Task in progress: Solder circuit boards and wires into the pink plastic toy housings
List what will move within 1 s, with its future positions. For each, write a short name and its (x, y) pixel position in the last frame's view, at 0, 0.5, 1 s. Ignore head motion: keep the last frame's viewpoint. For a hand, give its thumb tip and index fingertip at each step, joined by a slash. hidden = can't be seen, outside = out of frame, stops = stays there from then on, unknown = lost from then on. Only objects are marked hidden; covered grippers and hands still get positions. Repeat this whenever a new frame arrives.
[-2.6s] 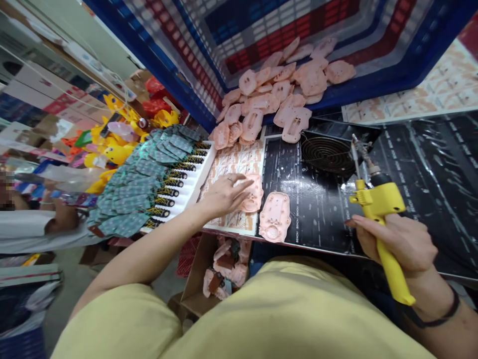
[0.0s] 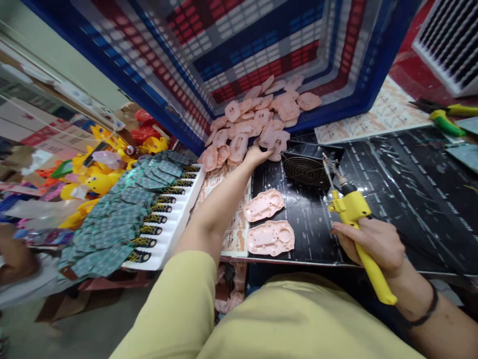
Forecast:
yellow soldering gun: (351, 208) (362, 215) (356, 212)
pink plastic toy housing: hidden (257, 158) (250, 179)
pink plastic toy housing: hidden (262, 143) (231, 165)
right hand: (336, 226)/(332, 227) (345, 230)/(338, 232) (338, 229)/(333, 231)

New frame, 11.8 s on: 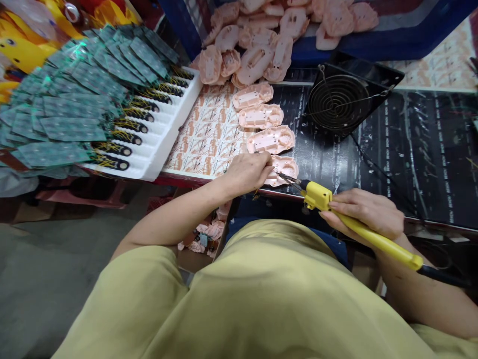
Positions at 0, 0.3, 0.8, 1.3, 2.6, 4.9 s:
yellow soldering gun: (317, 196) (320, 196) (332, 193) (323, 195) (327, 173) hidden
pink plastic toy housing: (277, 171) (277, 171) (277, 171) (277, 171) (277, 171) (207, 197)
left hand: (269, 167)/(266, 165) (269, 166)/(267, 166) (269, 166)/(266, 165) (268, 166)/(266, 166) (266, 170)/(266, 172) (199, 208)/(200, 181)
right hand: (320, 214)/(329, 214) (322, 212)/(332, 212) (332, 208)/(343, 208) (325, 212)/(336, 210) (331, 188)/(343, 184) unknown

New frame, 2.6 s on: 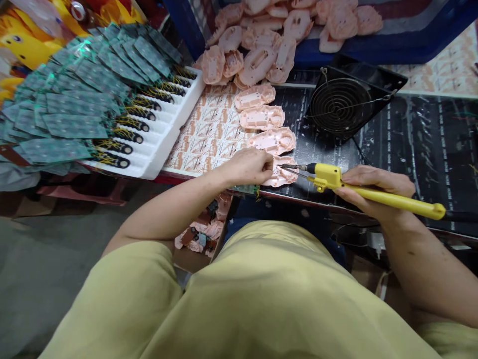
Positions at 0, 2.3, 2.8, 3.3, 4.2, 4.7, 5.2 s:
yellow soldering gun: (327, 177) hidden hidden (289, 126) (290, 122) (341, 153) (372, 202)
pink plastic toy housing: (273, 142) (273, 142) (273, 142) (273, 142) (265, 141) (289, 174) (292, 174)
pink plastic toy housing: (277, 172) (198, 201) hidden hidden hidden hidden hidden
green and brown circuit board with wires: (54, 151) (54, 151) (54, 151) (59, 164) (237, 166) hidden hidden
left hand: (266, 172)/(266, 174) (198, 208)/(200, 181) (102, 168)/(100, 174) (21, 123)/(27, 141) (256, 142)/(250, 142) (279, 168)/(282, 170) (282, 170)/(282, 171)

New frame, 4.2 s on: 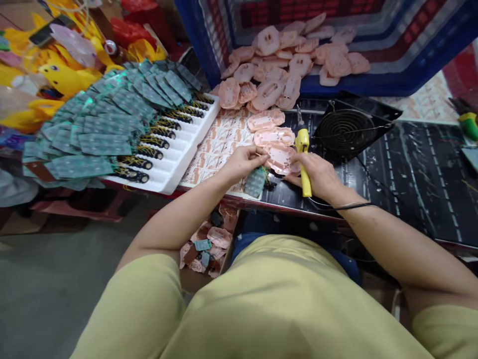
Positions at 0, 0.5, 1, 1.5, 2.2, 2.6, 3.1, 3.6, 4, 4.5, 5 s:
yellow soldering gun: (302, 143) (356, 171) (389, 215) (350, 219) (377, 217) (369, 215) (370, 211) (368, 210) (358, 210) (355, 213) (351, 212)
pink plastic toy housing: (280, 159) (305, 189) stops
green and brown circuit board with wires: (255, 182) hidden hidden hidden hidden hidden (276, 190) (267, 182) (261, 176) stops
left hand: (274, 159)/(267, 159) (295, 183)/(297, 185) (297, 185)/(296, 186) (299, 190)/(295, 190) (297, 188)/(294, 189) (300, 187)/(296, 187) (280, 194)/(283, 191) (292, 181)/(293, 182) (297, 181)/(294, 184) stops
right hand: (286, 178)/(291, 164) (328, 206)/(334, 192) (391, 233)/(411, 213) (351, 237)/(364, 233) (378, 235)/(383, 232) (375, 233)/(386, 219) (371, 226)/(390, 210) (371, 225)/(392, 205) (358, 227)/(377, 224) (358, 230)/(371, 229) (353, 229)/(368, 228)

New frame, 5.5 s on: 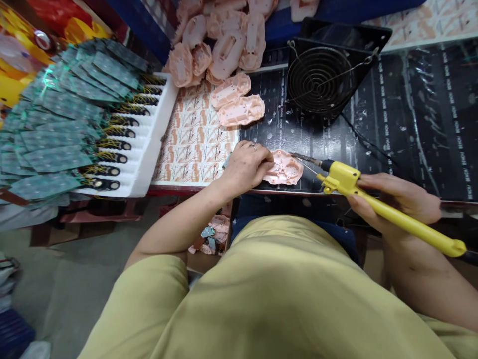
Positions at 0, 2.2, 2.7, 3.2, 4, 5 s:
yellow soldering gun: (341, 178) hidden hidden (278, 168) (316, 158) (366, 174)
pink plastic toy housing: (241, 111) (241, 111) (241, 111) (241, 111) (275, 169) (277, 169)
green and brown circuit board with wires: (47, 184) (42, 221) (111, 222) (188, 193) (238, 184) hidden
left hand: (270, 162)/(268, 165) (115, 192)/(104, 188) (102, 190)/(117, 204) (172, 150)/(203, 159) (271, 184)/(271, 180) (265, 166)/(266, 167)

